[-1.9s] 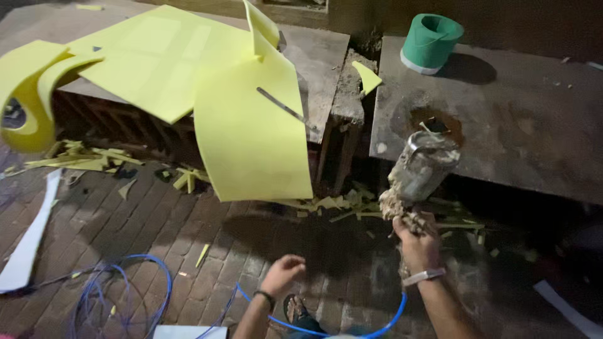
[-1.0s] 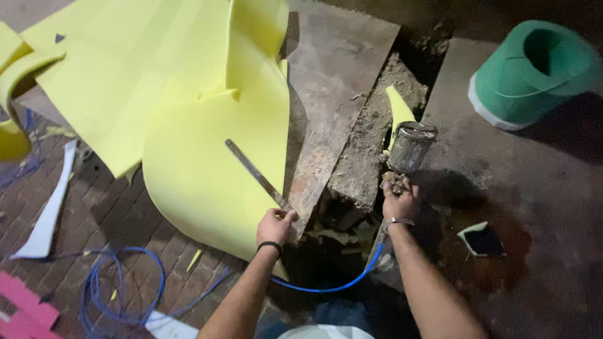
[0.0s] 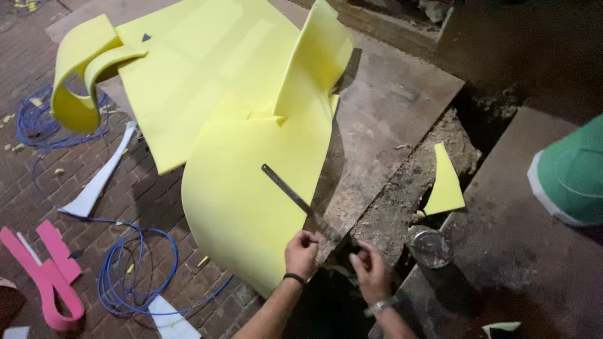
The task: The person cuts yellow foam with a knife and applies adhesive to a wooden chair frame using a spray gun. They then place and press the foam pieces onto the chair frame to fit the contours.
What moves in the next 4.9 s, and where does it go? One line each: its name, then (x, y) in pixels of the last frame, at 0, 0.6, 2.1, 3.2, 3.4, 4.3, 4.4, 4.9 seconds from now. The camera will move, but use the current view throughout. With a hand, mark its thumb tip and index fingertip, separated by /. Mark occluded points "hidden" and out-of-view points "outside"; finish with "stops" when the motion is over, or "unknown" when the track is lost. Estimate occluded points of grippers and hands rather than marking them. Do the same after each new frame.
large yellow foam piece: (256, 179) (258, 177) outside outside outside outside outside outside
left hand: (315, 242)/(315, 240) (286, 251)/(277, 227) outside outside outside outside outside outside
right hand: (353, 257)/(362, 245) (364, 214)/(367, 209) outside outside outside outside outside outside

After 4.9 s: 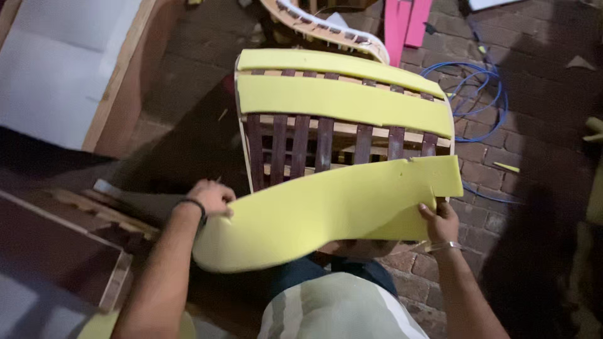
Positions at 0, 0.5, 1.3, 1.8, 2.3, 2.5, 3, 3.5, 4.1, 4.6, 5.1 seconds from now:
large yellow foam piece: (325, 209) (244, 191) (325, 174) (327, 169) (326, 169) (325, 168) (326, 169) (329, 166) (332, 162) stops
left hand: (227, 216)/(230, 206) (132, 224)/(131, 218) (244, 128)/(246, 121) (247, 130)/(244, 126) (247, 130)/(243, 125) (244, 130)/(241, 125) (244, 130)/(240, 124) (246, 130)/(242, 127) (288, 149)/(270, 123) (326, 158)/(313, 129) (421, 168)/(423, 141)
right hand: (420, 203)/(426, 196) (335, 192)/(339, 177) (434, 187)/(440, 180) (418, 179)/(455, 174) (420, 179)/(432, 171) (417, 177)/(437, 167) (338, 161)/(352, 140) (279, 156)/(287, 129) (288, 155)/(295, 130) (389, 162)/(419, 145) (421, 162)/(445, 144)

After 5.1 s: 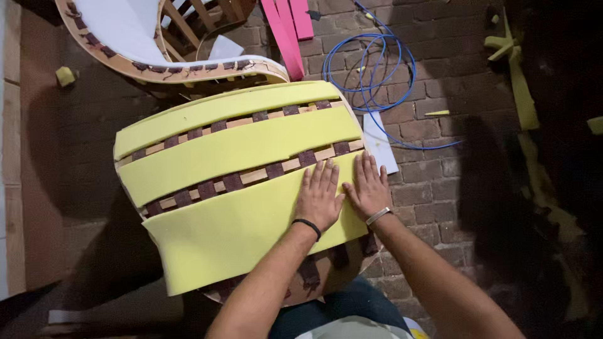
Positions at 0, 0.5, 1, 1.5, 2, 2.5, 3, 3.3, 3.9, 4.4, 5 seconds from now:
left hand: (343, 194)/(335, 165) (333, 197)/(320, 167) (198, 231)/(160, 214) (217, 229)/(179, 214) (323, 240)/(315, 203) (458, 252)/(458, 238) (545, 203)/(544, 202) outside outside outside outside
right hand: (344, 183)/(359, 155) (346, 180)/(360, 154) (296, 217)/(307, 185) (279, 225)/(297, 189) (355, 262)/(361, 246) (506, 309)/(507, 297) (600, 302)/(601, 297) outside outside outside outside

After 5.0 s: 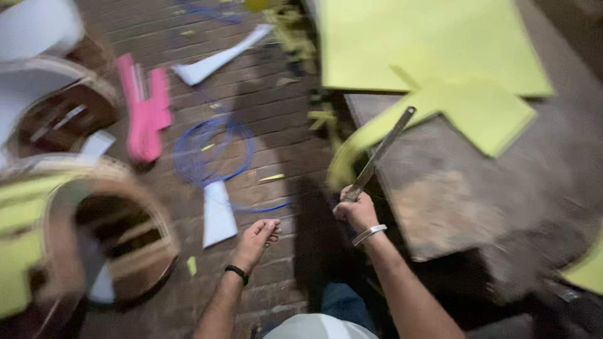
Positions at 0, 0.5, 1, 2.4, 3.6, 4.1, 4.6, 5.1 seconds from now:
long flat steel knife blade: (380, 153) (85, 287) outside outside outside outside outside outside
left hand: (269, 224)/(277, 224) outside outside outside outside outside outside outside
right hand: (338, 206)/(343, 199) (140, 311)/(138, 310) outside/(0, 331) outside outside outside outside (9, 306)/(13, 307)

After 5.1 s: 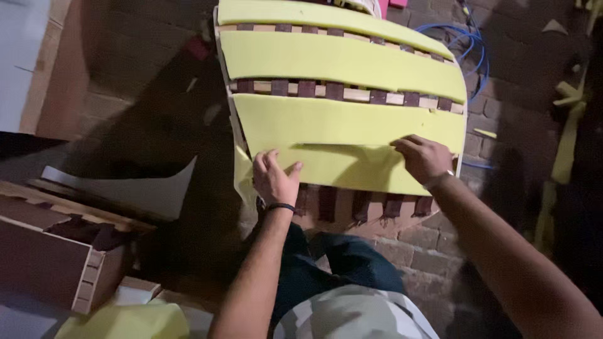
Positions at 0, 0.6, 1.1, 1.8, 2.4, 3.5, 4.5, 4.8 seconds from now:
long flat steel knife blade: (347, 146) (384, 144) (463, 157) (472, 151) (390, 126) (308, 123) (477, 146) (481, 140)
yellow foam strip: hidden hidden hidden (359, 188) (315, 213) (295, 213) (349, 185) (394, 195)
irregular yellow foam offcut: (244, 184) hidden hidden hidden hidden (190, 188) (229, 176) hidden
left hand: (299, 166)/(276, 154) (346, 166)/(317, 140) (354, 168)/(322, 135) (335, 190)/(346, 183) (312, 222)/(319, 212) (253, 144)/(243, 144) (340, 168)/(340, 158) (387, 157)/(397, 143)
right hand: (395, 146)/(388, 146) (434, 146)/(430, 144) (513, 166)/(509, 163) (452, 192)/(458, 193) (392, 174)/(395, 163) (328, 168)/(329, 157) (431, 158)/(440, 161) (433, 151)/(442, 159)

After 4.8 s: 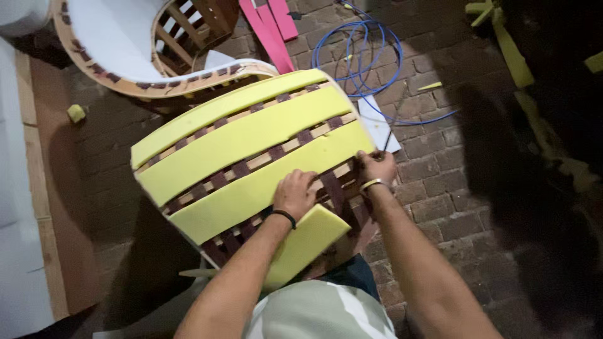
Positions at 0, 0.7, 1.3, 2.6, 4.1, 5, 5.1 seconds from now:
long flat steel knife blade: (394, 122) (438, 112) (304, 128) (346, 225) (426, 221) (544, 250) (601, 290)
yellow foam strip: (303, 245) (303, 245) (234, 264) (277, 287) (319, 258) (527, 280) (592, 294)
irregular yellow foam offcut: hidden hidden hidden (200, 309) (278, 323) (429, 329) (457, 322)
left hand: (312, 191)/(314, 174) (300, 183)/(301, 182) (215, 268)/(234, 259) (272, 316)/(272, 293) (272, 267)/(264, 261) (409, 291)/(402, 278) (422, 283)/(416, 269)
right hand: (361, 153)/(374, 155) (424, 158)/(425, 147) (336, 157)/(331, 135) (310, 266)/(316, 266) (386, 226)/(382, 224) (475, 268)/(464, 269) (541, 271)/(523, 269)

